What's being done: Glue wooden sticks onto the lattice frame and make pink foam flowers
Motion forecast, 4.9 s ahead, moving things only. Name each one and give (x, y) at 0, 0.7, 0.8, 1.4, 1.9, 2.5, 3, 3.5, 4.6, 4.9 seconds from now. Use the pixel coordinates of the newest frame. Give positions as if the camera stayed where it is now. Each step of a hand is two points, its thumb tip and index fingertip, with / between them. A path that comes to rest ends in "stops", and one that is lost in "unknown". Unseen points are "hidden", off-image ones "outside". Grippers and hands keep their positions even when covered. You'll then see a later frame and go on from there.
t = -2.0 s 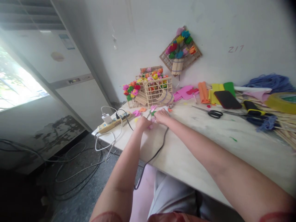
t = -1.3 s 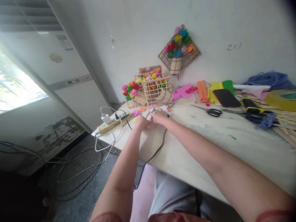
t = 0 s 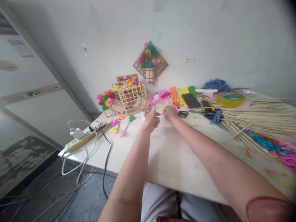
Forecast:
bunch of pink foam flowers on stems: (156, 101) (172, 107) (172, 108) (172, 109) (171, 107) (172, 109) stops
left hand: (157, 107)/(159, 114) (172, 116)/(174, 119) (172, 116)/(174, 120) (171, 116)/(172, 120) stops
right hand: (165, 110)/(164, 111) (173, 113)/(172, 114) (173, 113)/(172, 115) (174, 113)/(173, 115) (174, 114)/(174, 113) (172, 114)/(173, 116) stops

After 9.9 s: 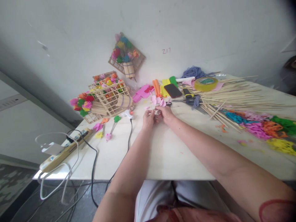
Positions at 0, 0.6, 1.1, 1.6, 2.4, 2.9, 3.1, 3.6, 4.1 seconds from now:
bunch of pink foam flowers on stems: (157, 103) (157, 103) (158, 104) (161, 104) (162, 105) (146, 106) (141, 106) stops
left hand: (155, 109)/(154, 112) (156, 109)/(153, 112) (153, 109)/(153, 112) (155, 110)/(153, 113) (160, 112)/(159, 114) unknown
right hand: (156, 107)/(157, 108) (155, 108)/(156, 108) (155, 107)/(157, 109) (156, 107)/(158, 108) (155, 106)/(156, 109) (157, 106)/(154, 104) (152, 106)/(148, 104) (147, 108)/(147, 107) (147, 104)/(147, 106)

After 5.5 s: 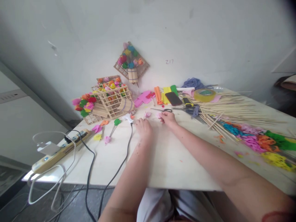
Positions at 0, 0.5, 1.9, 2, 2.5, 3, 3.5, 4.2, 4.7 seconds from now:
left hand: (145, 124)/(146, 123) (143, 123)/(145, 123) (143, 122)/(145, 115) (143, 122)/(145, 115) (150, 115)/(149, 111) (153, 117)/(149, 113) (152, 118)/(151, 113) (148, 115)/(146, 113) (153, 116)/(149, 112)

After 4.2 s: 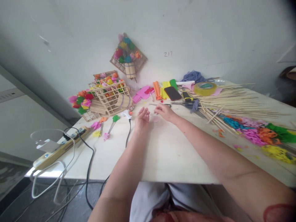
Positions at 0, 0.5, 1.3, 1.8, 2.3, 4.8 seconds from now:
small blue yarn bundle: (195, 105) (195, 105) (195, 105) (203, 99) hidden (237, 95)
left hand: (146, 110)/(143, 108) (150, 111)/(147, 107) (168, 110)/(166, 109) (167, 111)/(166, 110) (166, 111)/(165, 110) (168, 112)/(168, 113)
right hand: (154, 111)/(156, 112) (153, 111)/(153, 109) (187, 100)/(184, 100) (195, 98)/(194, 98) unknown

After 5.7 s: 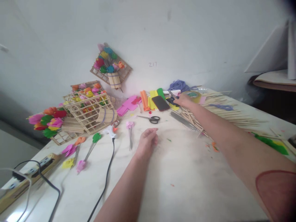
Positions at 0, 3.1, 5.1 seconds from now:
white hot glue gun: (110, 131) hidden (126, 132)
left hand: (157, 130)/(157, 130) (92, 127)/(90, 117) (82, 125)/(87, 126)
right hand: (173, 101)/(178, 98) (119, 142)/(117, 137) (134, 139)/(130, 130)

